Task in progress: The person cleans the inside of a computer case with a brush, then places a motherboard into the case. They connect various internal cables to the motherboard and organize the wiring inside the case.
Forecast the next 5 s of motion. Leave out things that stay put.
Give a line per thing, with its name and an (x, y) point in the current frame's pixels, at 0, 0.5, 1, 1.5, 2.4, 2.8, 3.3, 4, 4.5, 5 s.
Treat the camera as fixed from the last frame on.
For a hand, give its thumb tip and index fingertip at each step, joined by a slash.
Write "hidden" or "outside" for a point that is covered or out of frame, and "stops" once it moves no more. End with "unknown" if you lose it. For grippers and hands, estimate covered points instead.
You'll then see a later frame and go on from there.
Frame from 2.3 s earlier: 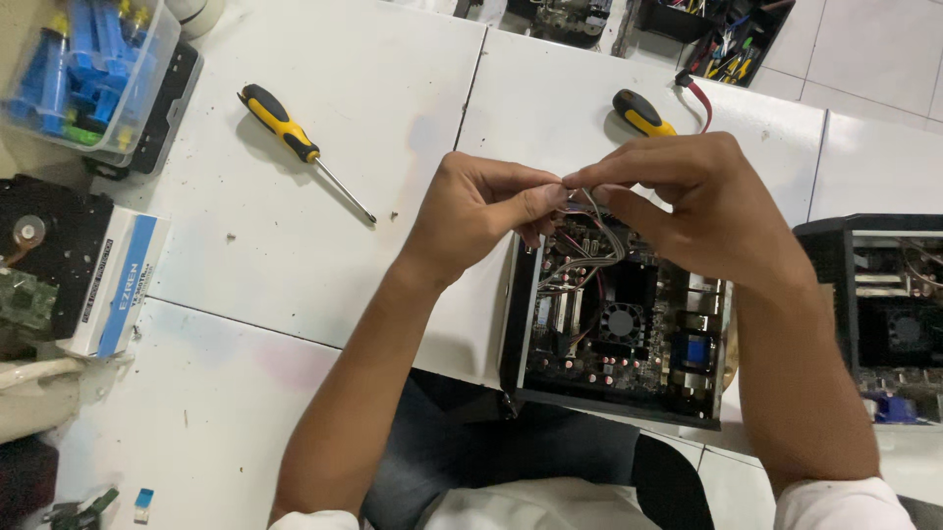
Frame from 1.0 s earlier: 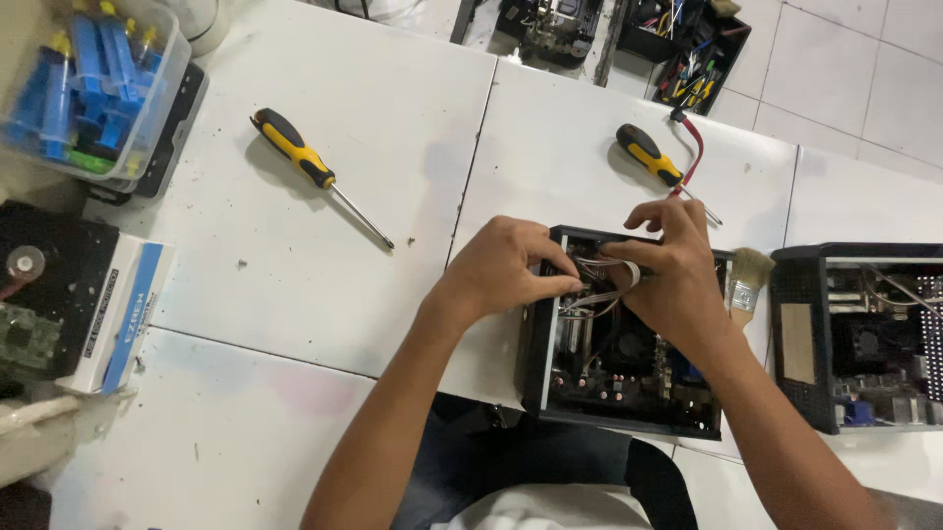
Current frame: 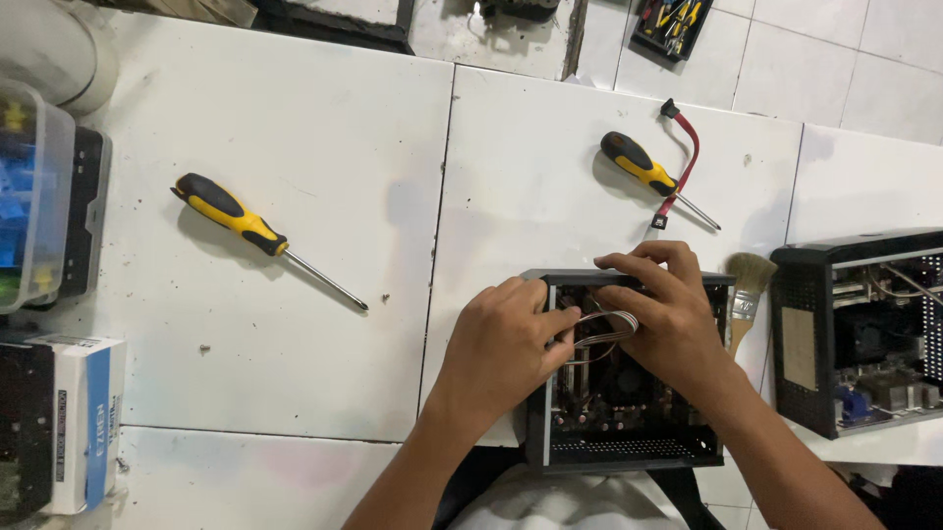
bundle of thin grey internal wires: (604, 328) (604, 325) (600, 325) (597, 324) (594, 348) (598, 355) stops
left hand: (572, 320)/(569, 319) (571, 326)/(566, 324) (570, 322)/(565, 322) (567, 335)/(568, 314) (577, 326)/(604, 312) (587, 327)/(604, 294) (576, 319)/(589, 288) (583, 314)/(596, 298) (585, 350)/(597, 262) (573, 333)/(619, 273)
right hand: (599, 292)/(598, 299) (593, 289)/(600, 301) (590, 286)/(601, 301) (590, 296)/(601, 303) (603, 312)/(595, 310) (594, 322)/(591, 314) (597, 316)/(593, 310) (599, 311)/(594, 297) (599, 303)/(592, 296) (586, 316)/(584, 307)

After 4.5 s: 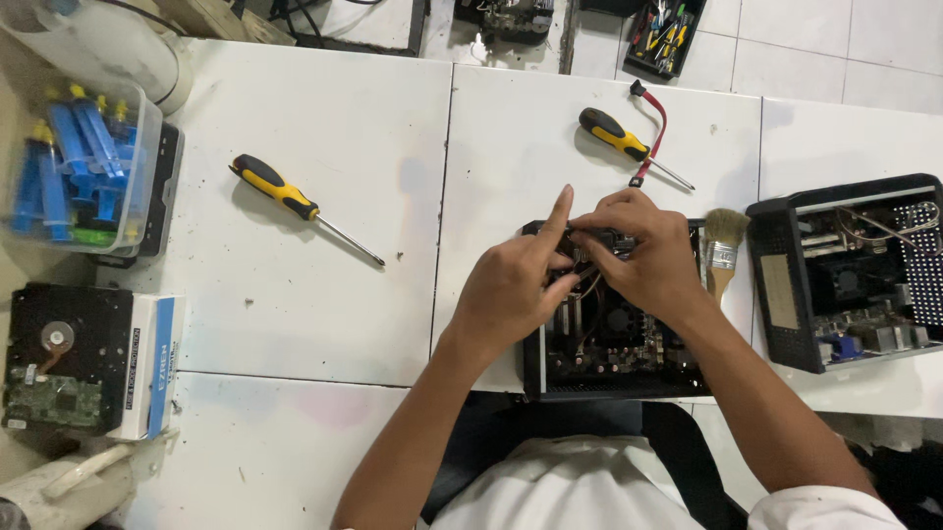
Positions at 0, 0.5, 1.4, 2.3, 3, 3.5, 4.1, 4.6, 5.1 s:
left hand: (570, 276)/(570, 186) (561, 264)/(589, 194) (567, 236)/(565, 230) (554, 278)/(554, 252) (534, 313)/(565, 259) (538, 312)/(565, 261) stops
right hand: (579, 232)/(572, 224) (569, 245)/(567, 237) (574, 240)/(572, 230) (577, 239)/(576, 242) (576, 234)/(584, 242) (575, 238)/(583, 244) (568, 245)/(585, 256) (570, 246)/(574, 250) (571, 246)/(570, 248)

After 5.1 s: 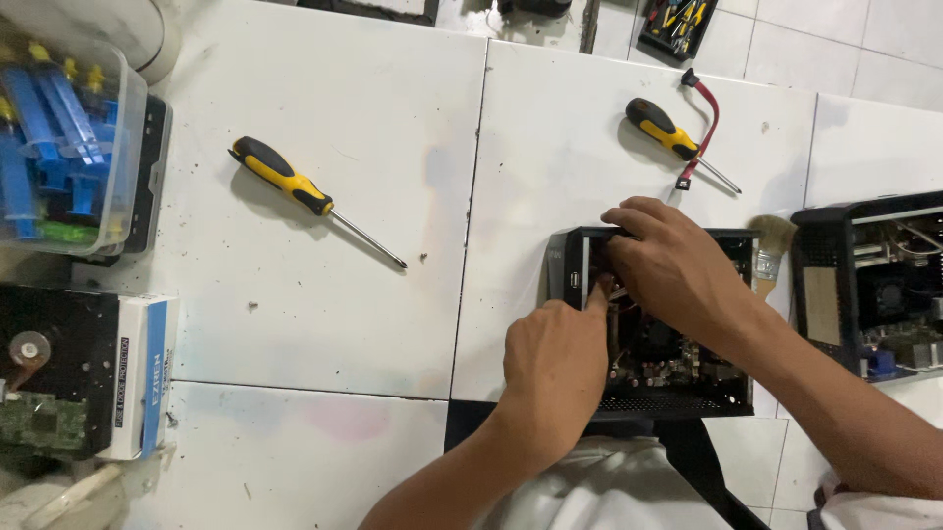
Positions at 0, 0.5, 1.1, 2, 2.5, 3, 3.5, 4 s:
left hand: (573, 330)/(605, 275) (586, 336)/(593, 295) (624, 259)/(613, 259) (607, 258)/(613, 256) (568, 213)/(573, 206) (569, 219)/(582, 211) (567, 219)/(582, 212) (565, 223)/(579, 220)
right hand: (614, 253)/(612, 255) (609, 259)/(602, 252) (629, 264)/(628, 262) (629, 253)/(632, 253) (621, 255)/(616, 253) (613, 248)/(614, 243) (613, 247)/(613, 242) (625, 250)/(626, 257)

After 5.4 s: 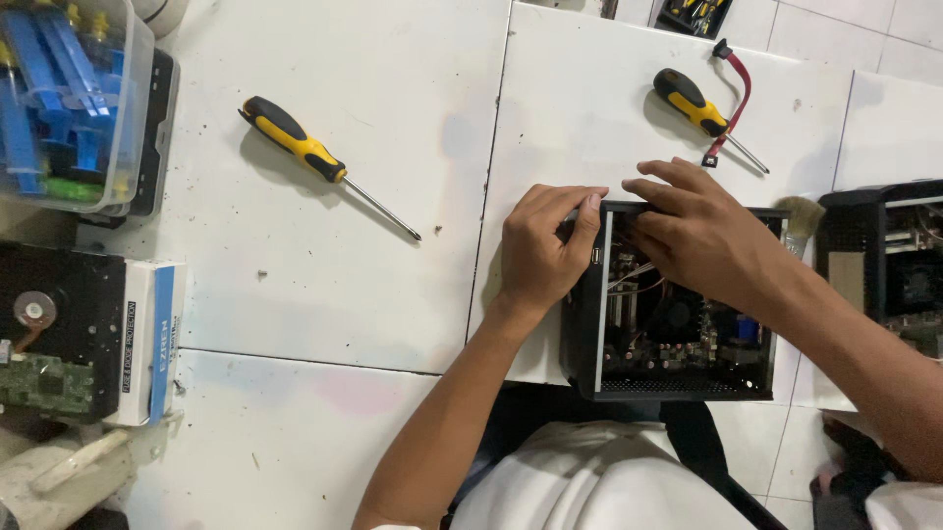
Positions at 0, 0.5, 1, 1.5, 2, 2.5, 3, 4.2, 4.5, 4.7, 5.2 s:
open black computer case with motherboard: (673, 300) (675, 298) (683, 298) (692, 300) (686, 297) (680, 297) (674, 295) (713, 307) (721, 312) (718, 308) (738, 314)
bundle of thin grey internal wires: (635, 271) (638, 268) (644, 262) (649, 264) (646, 262) (631, 270) (629, 267) (659, 252) (659, 252) (658, 251) (683, 254)
left hand: (593, 198)/(606, 196) (608, 204)/(612, 186) (633, 228)/(633, 219) (637, 228)/(635, 222) (637, 228)/(633, 221) (588, 188)/(608, 180) (600, 198)/(618, 189) (633, 218)/(641, 201) (648, 230)/(642, 230) (644, 228)/(642, 230) (674, 256)/(672, 250)
right hand: (628, 229)/(633, 225) (637, 230)/(638, 224) (645, 232)/(645, 223) (642, 225)/(647, 221) (645, 230)/(650, 223) (637, 222)/(647, 228) (642, 216)/(656, 234) (807, 202)/(801, 195) (794, 204)/(794, 204) (772, 213)/(770, 211) (809, 222)/(790, 207)

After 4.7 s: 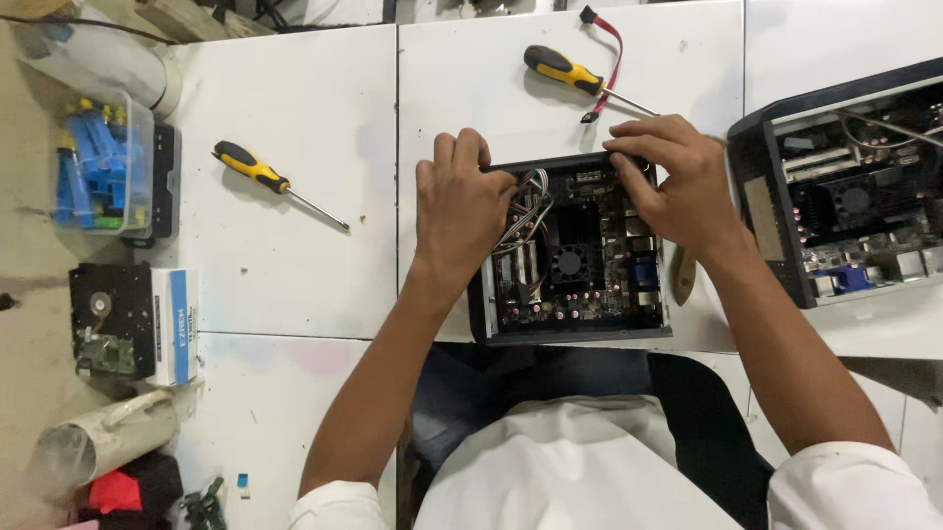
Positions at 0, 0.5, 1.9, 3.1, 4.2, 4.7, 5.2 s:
wooden-handled paintbrush: (684, 268) (684, 268) (687, 225) (527, 277) (646, 127) (673, 129) (673, 129)
open black computer case with motherboard: (569, 247) (573, 249) (558, 256) (540, 265) (548, 256) (559, 252) (556, 255)
left hand: (507, 187)/(504, 189) (516, 205)/(514, 200) (549, 345)/(550, 328) (525, 350)/(523, 346) (544, 285)/(567, 271) (564, 293)/(572, 230) (563, 292)/(576, 223)
right hand: (612, 153)/(605, 150) (643, 154)/(625, 144) (680, 272)/(674, 272) (506, 292)/(520, 294) (639, 157)/(639, 155) (704, 197)/(678, 193) (655, 200)/(660, 158)

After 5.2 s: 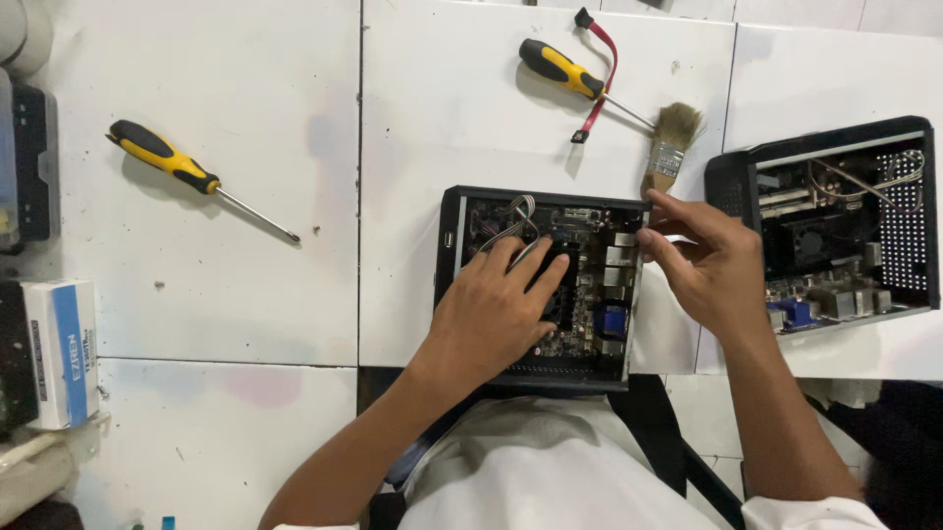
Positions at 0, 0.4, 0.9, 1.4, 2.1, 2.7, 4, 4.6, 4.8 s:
yellow and black screwdriver: (585, 82) (585, 82) (585, 82) (585, 82) (585, 82) (585, 82) (578, 82) (767, 17) (788, 131)
small metal screw: (315, 230) (315, 230) (315, 230) (315, 230) hidden hidden (431, 221) (535, 236) (568, 229)
left hand: (546, 326)/(566, 259) (543, 323)/(564, 264) (556, 313)/(570, 271) (561, 310)/(578, 287) (311, 236)/(328, 237) (312, 259)/(325, 257) (435, 225)/(427, 212) (533, 242)/(536, 192) (562, 232)/(548, 149)
right hand: (643, 237)/(653, 194) (648, 260)/(654, 226) (636, 270)/(651, 228) (637, 269)/(653, 231) (638, 271)/(650, 232) (637, 269)/(647, 232) (567, 94)/(591, 32) (803, 2)/outside (843, 148)/(848, 83)

